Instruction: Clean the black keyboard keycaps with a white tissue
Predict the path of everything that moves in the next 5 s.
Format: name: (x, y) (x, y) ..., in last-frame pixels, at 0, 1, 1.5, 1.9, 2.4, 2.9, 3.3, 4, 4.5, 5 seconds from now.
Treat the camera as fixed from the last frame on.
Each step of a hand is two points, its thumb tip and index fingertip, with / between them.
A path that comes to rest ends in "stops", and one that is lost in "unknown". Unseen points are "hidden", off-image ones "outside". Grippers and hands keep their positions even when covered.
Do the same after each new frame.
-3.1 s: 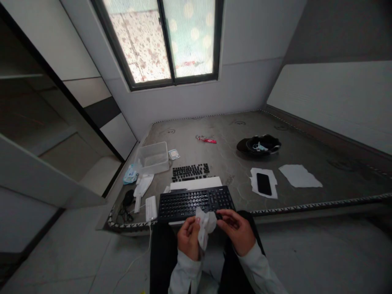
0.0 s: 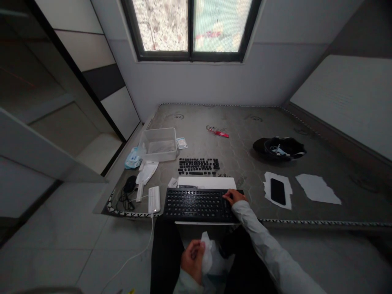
white tissue: (207, 252) (199, 243) (201, 244) (203, 244) (206, 244) (221, 262) (220, 269) (216, 264) (221, 267) (222, 266)
black keycap: hidden hidden (214, 173) (216, 171) (226, 209) (228, 248) (226, 261) (232, 255) (226, 258) (225, 257)
left hand: (204, 242)/(203, 245) (196, 236)/(196, 239) unknown
right hand: (225, 194)/(228, 197) (230, 177)/(230, 178) (215, 169)/(216, 169) (217, 168)/(218, 169) (226, 209)/(227, 209) (230, 251)/(231, 249) (230, 264)/(230, 262) (236, 260)/(230, 255) (229, 262)/(226, 255) (229, 263)/(224, 256)

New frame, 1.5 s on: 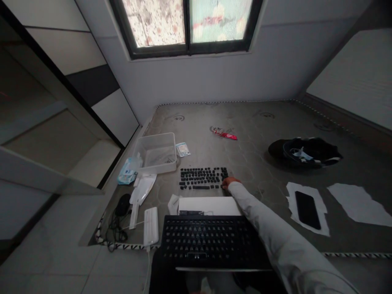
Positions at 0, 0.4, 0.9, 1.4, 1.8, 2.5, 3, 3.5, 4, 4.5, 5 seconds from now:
black keycap: (223, 186) (225, 185) (247, 258) outside outside outside outside outside hidden hidden hidden
right hand: (224, 182)/(225, 182) (226, 181)/(228, 183) (249, 260)/(249, 255) outside outside outside outside outside outside outside outside

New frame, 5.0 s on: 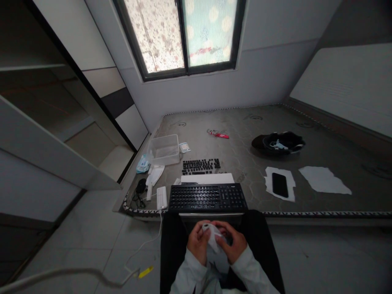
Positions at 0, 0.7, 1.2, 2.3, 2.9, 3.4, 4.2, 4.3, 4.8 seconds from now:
white tissue: (213, 236) (216, 241) (218, 245) (219, 241) stops
left hand: (210, 229)/(208, 223) (215, 234)/(213, 231) (215, 234)/(211, 231) (215, 233)/(214, 231) (219, 236)/(218, 234) (216, 233)/(215, 234) (217, 239)/(214, 232) (217, 240)/(214, 233) (215, 230)/(212, 229)
right hand: (216, 237)/(214, 224) (222, 229)/(220, 232) (220, 233)/(215, 232) (220, 232)/(217, 228) (222, 229)/(220, 232) (221, 231)/(220, 235) (222, 230)/(219, 232) (222, 230)/(219, 232) (225, 228)/(218, 226)

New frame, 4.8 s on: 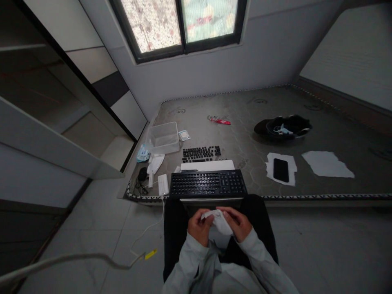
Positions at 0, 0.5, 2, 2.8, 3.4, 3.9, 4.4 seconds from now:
left hand: (213, 215)/(211, 214) (215, 217)/(213, 216) (221, 221)/(216, 220) (216, 218)/(214, 217) (218, 222)/(215, 213) (219, 221)/(217, 217) (215, 217)/(213, 215)
right hand: (224, 213)/(217, 211) (219, 220)/(217, 212) (221, 215)/(217, 216) (224, 220)/(219, 212) (225, 219)/(219, 213) (226, 221)/(219, 213) (227, 218)/(228, 214)

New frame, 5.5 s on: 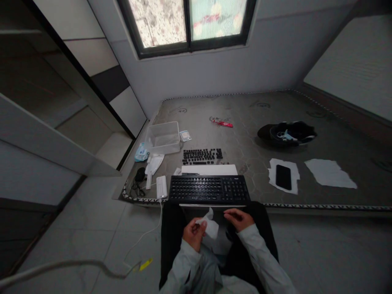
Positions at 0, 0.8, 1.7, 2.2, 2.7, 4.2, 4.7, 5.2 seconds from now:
white tissue: (209, 225) (204, 226) (204, 227) (206, 229) (202, 231) hidden hidden (211, 213)
black keycap: (224, 213) (214, 197) (214, 199) hidden hidden hidden hidden hidden
long black keycap: hidden hidden hidden hidden hidden (221, 156) (224, 154) (237, 196)
left hand: (206, 222)/(205, 222) (200, 224)/(200, 224) (200, 224)/(200, 224) (202, 226)/(202, 226) (199, 228)/(198, 227) unknown
right hand: (225, 214)/(225, 213) (215, 196)/(215, 197) (215, 197)/(216, 198) (215, 197)/(217, 199) (217, 198)/(217, 199) (221, 157)/(223, 156) (227, 156)/(228, 156) (243, 200)/(243, 197)

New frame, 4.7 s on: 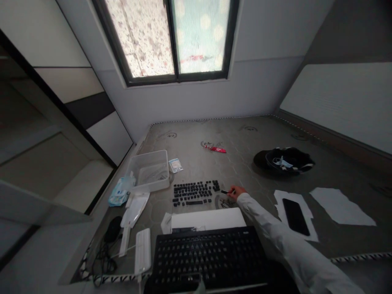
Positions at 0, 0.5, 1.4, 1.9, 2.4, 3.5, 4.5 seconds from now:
long black keycap: (224, 192) outside hidden hidden hidden hidden hidden
right hand: (229, 194)/(230, 194) outside unknown

